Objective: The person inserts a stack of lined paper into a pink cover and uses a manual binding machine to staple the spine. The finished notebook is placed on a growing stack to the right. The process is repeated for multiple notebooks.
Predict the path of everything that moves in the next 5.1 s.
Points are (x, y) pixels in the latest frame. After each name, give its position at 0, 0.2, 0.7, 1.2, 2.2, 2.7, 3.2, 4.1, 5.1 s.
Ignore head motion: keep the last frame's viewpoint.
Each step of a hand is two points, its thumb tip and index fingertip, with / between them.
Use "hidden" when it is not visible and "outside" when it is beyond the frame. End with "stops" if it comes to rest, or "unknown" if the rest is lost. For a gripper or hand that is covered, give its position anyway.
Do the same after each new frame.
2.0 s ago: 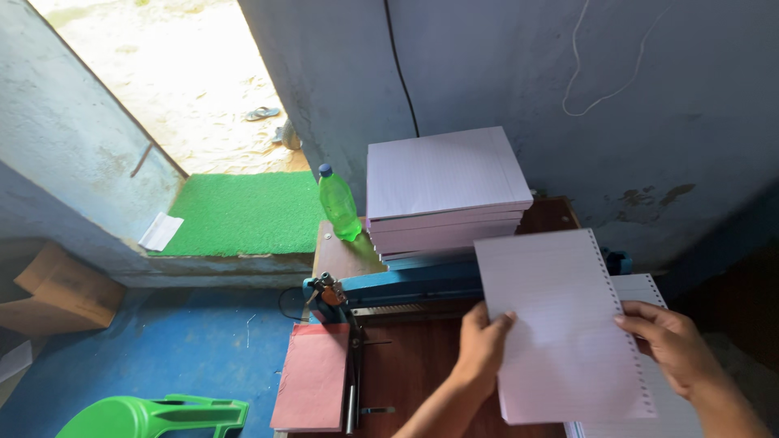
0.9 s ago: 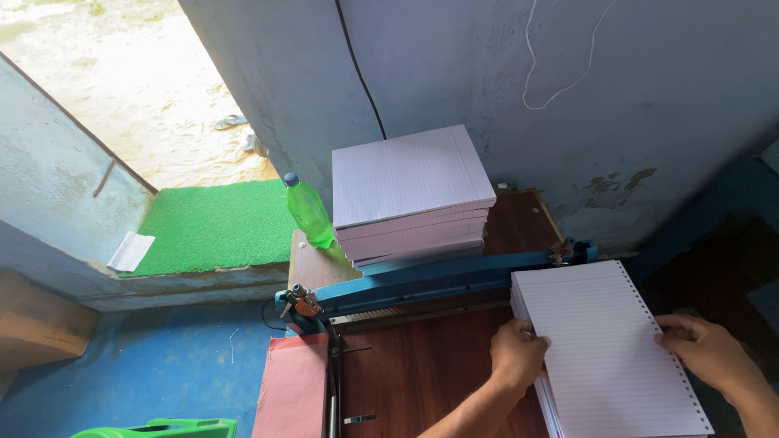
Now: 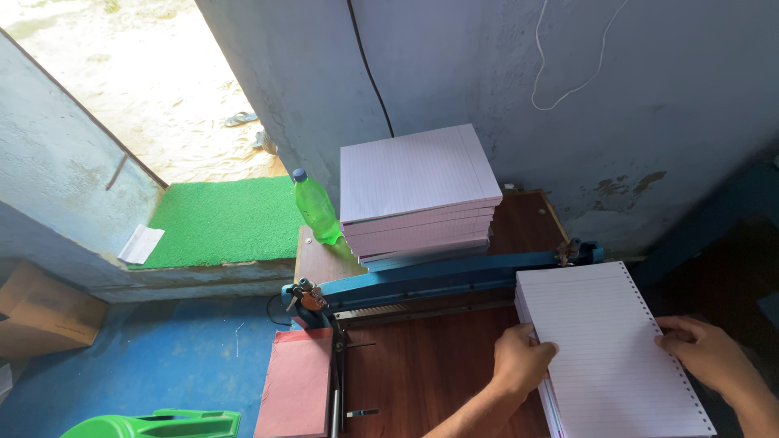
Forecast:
punched lined paper bundle: (606, 348) (606, 347) (605, 347) (568, 353) stops
lined paper bundle: (416, 173) (416, 173) (416, 173) (416, 173) (416, 173) (417, 171) (417, 171) (420, 192) (421, 250)
left hand: (551, 349)/(549, 349) (557, 349)/(551, 342) (583, 352)/(556, 352) (493, 298)/(481, 291) (381, 255)/(381, 249) (384, 258)/(384, 251) (386, 232)/(380, 224) (376, 241)/(380, 235) (348, 234)/(339, 221)
right hand: (654, 338)/(661, 330) (649, 329)/(662, 329) (639, 321)/(655, 333) (582, 240)/(596, 219) (433, 207)/(436, 203) (433, 205)/(439, 204) (433, 196)/(441, 197) (485, 222)/(481, 205) (514, 220)/(515, 206)

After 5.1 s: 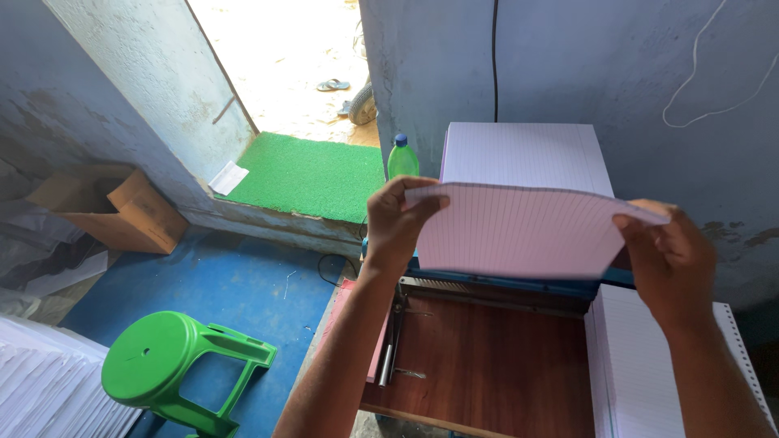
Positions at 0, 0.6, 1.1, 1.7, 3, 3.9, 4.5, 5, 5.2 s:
lined paper bundle: (523, 227) (492, 322) (489, 323) (489, 325) (486, 327) (479, 356) (486, 336) (480, 335) (471, 332)
left hand: (444, 200)/(438, 186) (436, 303)/(434, 297) (426, 313)/(427, 297) (423, 307)/(429, 302) (416, 316)/(425, 310) (403, 384)/(421, 367) (418, 354)/(429, 339) (428, 362)/(401, 342) (432, 362)/(420, 356)
right hand: (622, 225)/(625, 213) (556, 330)/(555, 325) (560, 331)/(556, 313) (559, 331)/(552, 326) (578, 332)/(574, 334) (560, 397)/(561, 390) (557, 374)/(555, 368) (547, 369)/(546, 360) (538, 368)/(538, 359)

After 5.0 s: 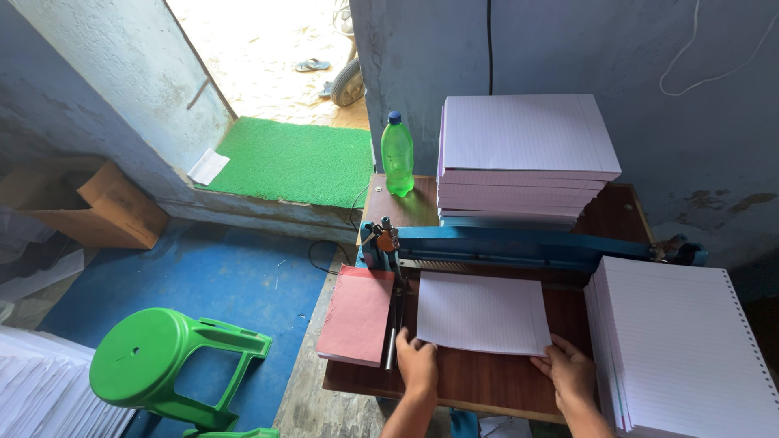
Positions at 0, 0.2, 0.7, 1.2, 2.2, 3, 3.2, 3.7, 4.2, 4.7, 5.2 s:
lined paper bundle: (482, 313) (473, 311) (469, 311) (469, 312) (469, 310) (469, 312) (469, 313) (468, 312) (467, 317) (477, 326) (492, 305)
left hand: (432, 343)/(403, 324) (436, 342)/(423, 337) (435, 336)/(433, 335) (432, 334)/(435, 332) (432, 340)/(428, 338) (433, 341)/(430, 337) (435, 343)/(425, 336) (434, 342)/(433, 335) (455, 363)/(451, 347) (461, 371)/(475, 334) (463, 330)/(473, 309)
right hand: (548, 342)/(546, 334) (539, 341)/(538, 333) (533, 341)/(535, 332) (515, 351)/(530, 325) (510, 352)/(523, 326) (512, 356)/(524, 330) (513, 355)/(524, 329) (510, 355)/(524, 332) (528, 347)/(531, 338) (539, 360)/(537, 358) (566, 307)/(538, 313)

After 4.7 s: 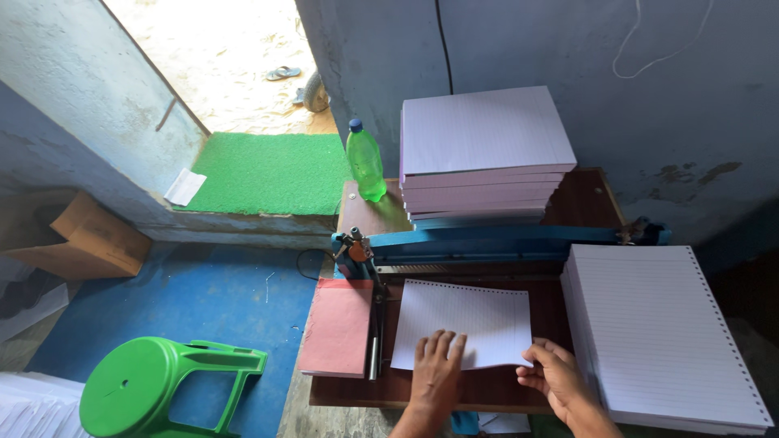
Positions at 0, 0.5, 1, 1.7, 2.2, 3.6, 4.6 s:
lined paper bundle: (463, 324) (473, 302) (486, 275) (612, 320) (658, 333) (655, 333) (648, 323)
left hand: (450, 370)/(460, 331) (446, 331)/(453, 309) (446, 285)/(453, 278) (556, 311)/(552, 315) (595, 328)/(589, 332) (596, 336)/(592, 338) (493, 260)/(493, 254)
right hand: (525, 350)/(523, 349) (543, 298)/(519, 305) (537, 285)/(530, 279) (668, 317)/(668, 310) (709, 333)/(719, 335) (694, 329)/(711, 331) (683, 251)/(698, 238)

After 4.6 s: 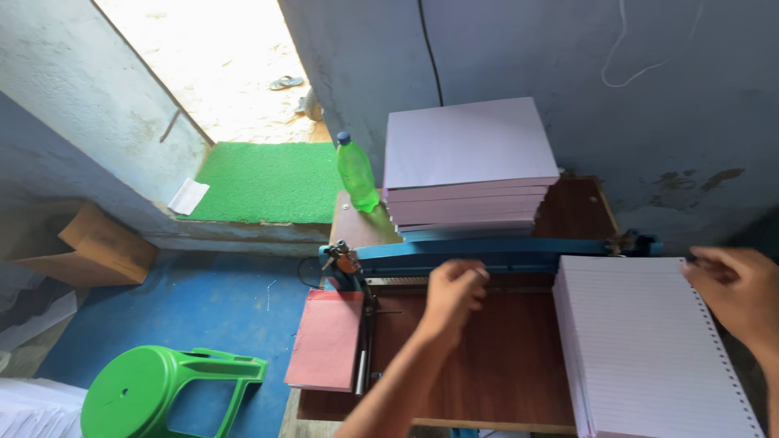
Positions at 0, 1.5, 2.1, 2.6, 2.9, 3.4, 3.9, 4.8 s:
lined paper bundle with teal cover: (467, 144) (468, 143) (469, 143) (470, 142) (466, 144) (463, 192) (481, 275) (466, 309)
left hand: (482, 273)/(483, 266) (398, 190)/(393, 166) (405, 194)/(395, 165) (408, 161)/(415, 160) (402, 166)/(413, 166) (382, 209)/(396, 200) (386, 265)/(395, 257) (401, 299)/(403, 285)
right hand: (678, 263)/(693, 249) (516, 189)/(500, 174) (516, 193)/(502, 176) (510, 195)/(500, 173) (512, 194)/(514, 166) (550, 212)/(543, 198) (573, 276)/(573, 263) (532, 306)/(529, 287)

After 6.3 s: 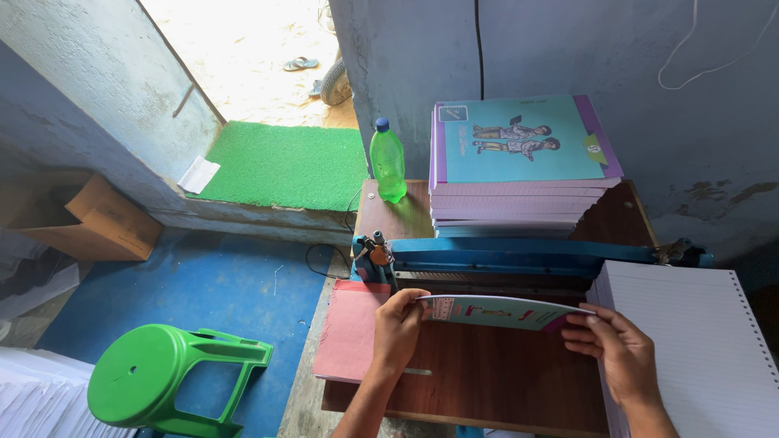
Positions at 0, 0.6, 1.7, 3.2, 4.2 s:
lined paper bundle with teal cover: (499, 311) (490, 313) (476, 323) (465, 321) (470, 321)
left hand: (422, 300)/(429, 294) (413, 325)/(423, 317) (419, 364)/(419, 343) (457, 353)/(465, 361) (457, 356)/(467, 361)
right hand: (595, 319)/(581, 308) (585, 332)/(573, 329) (546, 357)/(545, 346) (539, 351)/(532, 343) (536, 344)/(533, 341)

